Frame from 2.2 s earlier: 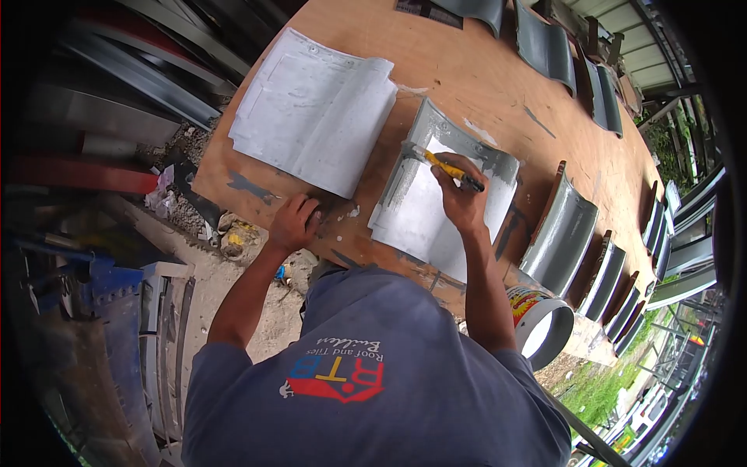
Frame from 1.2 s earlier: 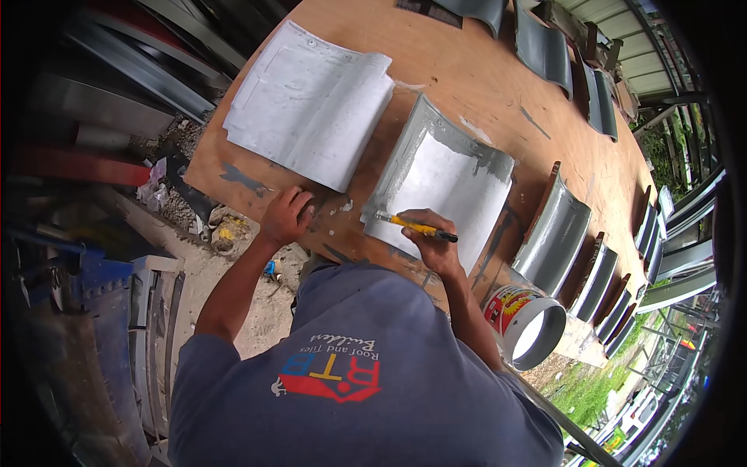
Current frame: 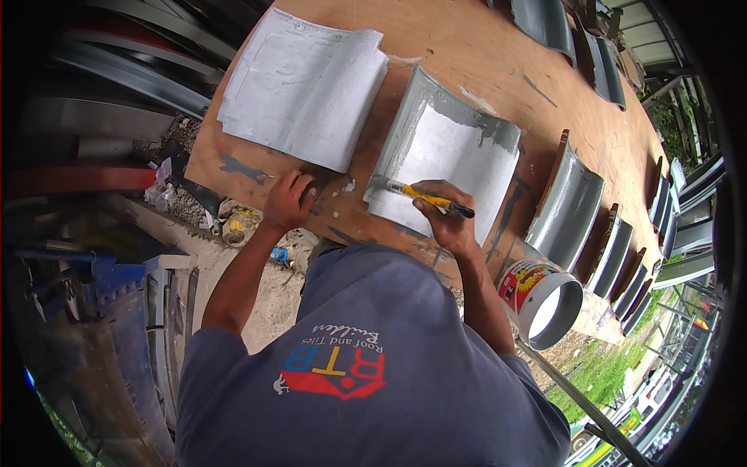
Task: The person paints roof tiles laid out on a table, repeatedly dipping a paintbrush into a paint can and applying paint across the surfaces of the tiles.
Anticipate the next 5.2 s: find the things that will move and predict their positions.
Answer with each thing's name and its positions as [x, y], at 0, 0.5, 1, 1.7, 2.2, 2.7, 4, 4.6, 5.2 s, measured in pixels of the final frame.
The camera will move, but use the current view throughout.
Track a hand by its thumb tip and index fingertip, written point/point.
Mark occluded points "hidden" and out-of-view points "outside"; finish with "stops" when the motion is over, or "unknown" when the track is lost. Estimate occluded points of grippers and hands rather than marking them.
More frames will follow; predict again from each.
yellow-handled paintbrush: [423, 196] [420, 188] [400, 203] [401, 214] [596, 334] [569, 331] [471, 200] [484, 109] [491, 109]
right hand: [415, 202]/[416, 189] [416, 192]/[417, 180] [394, 207]/[393, 196] [401, 221]/[402, 204] [602, 330]/[601, 329] [574, 328]/[571, 330] [479, 207]/[477, 198] [482, 112]/[488, 105] [484, 116]/[493, 113]

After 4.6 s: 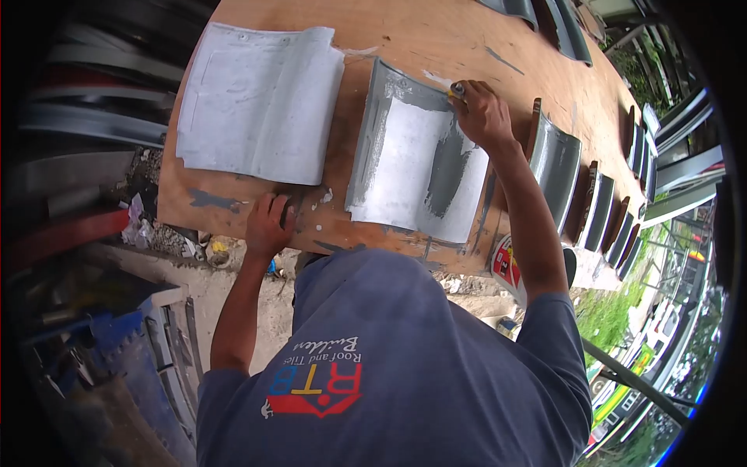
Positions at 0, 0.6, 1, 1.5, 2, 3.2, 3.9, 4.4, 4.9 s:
yellow-handled paintbrush: [455, 95] [462, 93] [450, 111] [423, 205] [446, 101] [430, 150] [426, 129] [452, 98] [430, 111]
right hand: [453, 98]/[458, 90] [455, 102]/[463, 96] [449, 120]/[452, 110] [420, 213]/[420, 199] [440, 107]/[441, 97] [426, 155]/[429, 142] [424, 135]/[430, 130] [444, 101]/[455, 104] [434, 105]/[438, 106]

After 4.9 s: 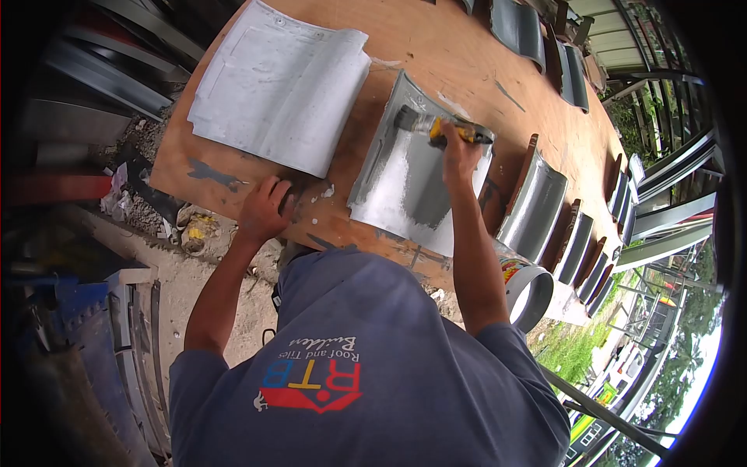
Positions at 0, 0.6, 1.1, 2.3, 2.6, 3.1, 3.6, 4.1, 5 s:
yellow-handled paintbrush: [442, 127] [423, 187] [453, 131] [546, 319] [543, 318] [552, 315] [529, 208] [535, 212] [509, 248]
left hand: [290, 197]/[287, 183] [290, 197]/[287, 183] [290, 197]/[287, 182] [301, 200]/[295, 185] [300, 200]/[296, 186] [297, 199]/[293, 186] [309, 205]/[303, 196] [359, 222]/[337, 224] [356, 220]/[339, 226]
right hand: [448, 122]/[450, 124] [420, 194]/[420, 180] [441, 138]/[443, 125] [551, 315]/[548, 315] [547, 314]/[544, 314] [560, 309]/[553, 307] [538, 203]/[525, 204] [541, 208]/[530, 209] [503, 248]/[498, 254]

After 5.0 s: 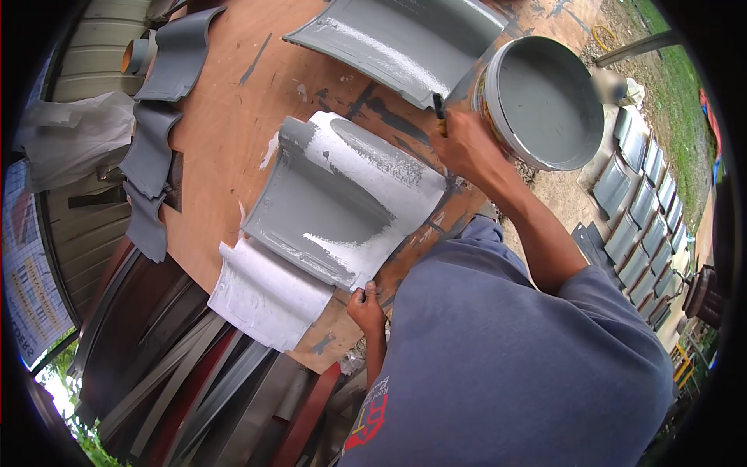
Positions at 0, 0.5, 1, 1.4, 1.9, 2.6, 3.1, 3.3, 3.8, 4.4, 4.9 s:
yellow-handled paintbrush: [441, 120] [407, 110] [464, 170] [361, 94] [363, 92] [326, 87] [316, 106] [298, 96] [438, 193] [290, 148] [377, 220]
left hand: [370, 280]/[371, 294] [370, 280]/[372, 293] [370, 280]/[370, 291] [371, 281]/[371, 296] [371, 282]/[371, 297] [370, 282]/[371, 296] [370, 281]/[370, 295] [370, 281]/[370, 295] [370, 281]/[373, 291] [368, 283]/[367, 288] [350, 315]/[349, 315]
right hand: [434, 138]/[447, 140] [397, 109]/[407, 112] [457, 174]/[468, 174] [351, 101]/[364, 96] [350, 92]/[366, 92] [324, 101]/[323, 92] [322, 118]/[323, 102] [297, 110]/[295, 96] [449, 202]/[438, 192] [291, 155]/[282, 151] [379, 230]/[378, 220]

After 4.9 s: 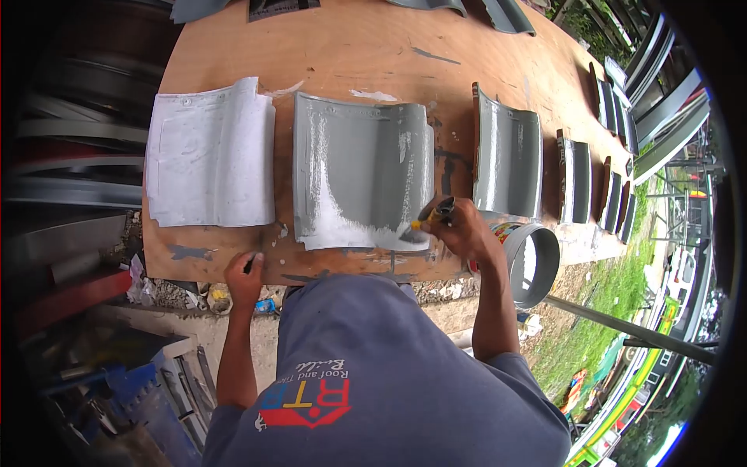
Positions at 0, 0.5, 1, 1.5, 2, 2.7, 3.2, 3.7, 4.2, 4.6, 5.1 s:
yellow-handled paintbrush: [428, 219] [414, 110] [409, 183] [427, 108] [349, 141] [347, 147] [344, 248] [317, 255] [325, 271] [337, 269] [329, 274]
right hand: [425, 226]/[426, 220] [413, 115]/[410, 107] [404, 187]/[407, 178] [419, 110]/[425, 106] [345, 148]/[345, 132] [343, 152]/[341, 138] [340, 256]/[331, 245] [311, 257]/[302, 248] [318, 270]/[310, 262] [336, 270]/[326, 265] [323, 271]/[316, 267]

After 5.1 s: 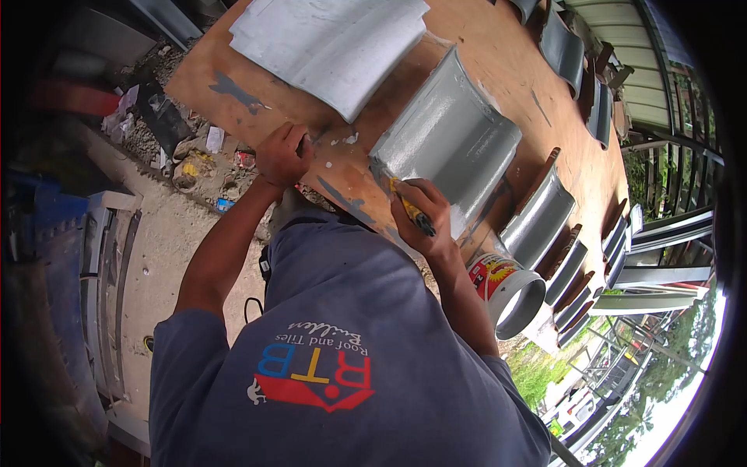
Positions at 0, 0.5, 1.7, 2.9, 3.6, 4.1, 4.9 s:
yellow-handled paintbrush: [405, 203] [401, 187] [419, 193] [490, 89] [502, 87] [502, 93] [427, 209]
left hand: [306, 139]/[305, 132] [309, 138]/[307, 131] [252, 83]/[247, 73] [264, 75]/[249, 71] [261, 75]/[241, 70] stops
right hand: [399, 197]/[399, 188] [396, 184]/[400, 176] [412, 190]/[419, 190] [490, 88]/[485, 88] [502, 84]/[498, 90] [497, 98]/[498, 98] [423, 213]/[426, 200]

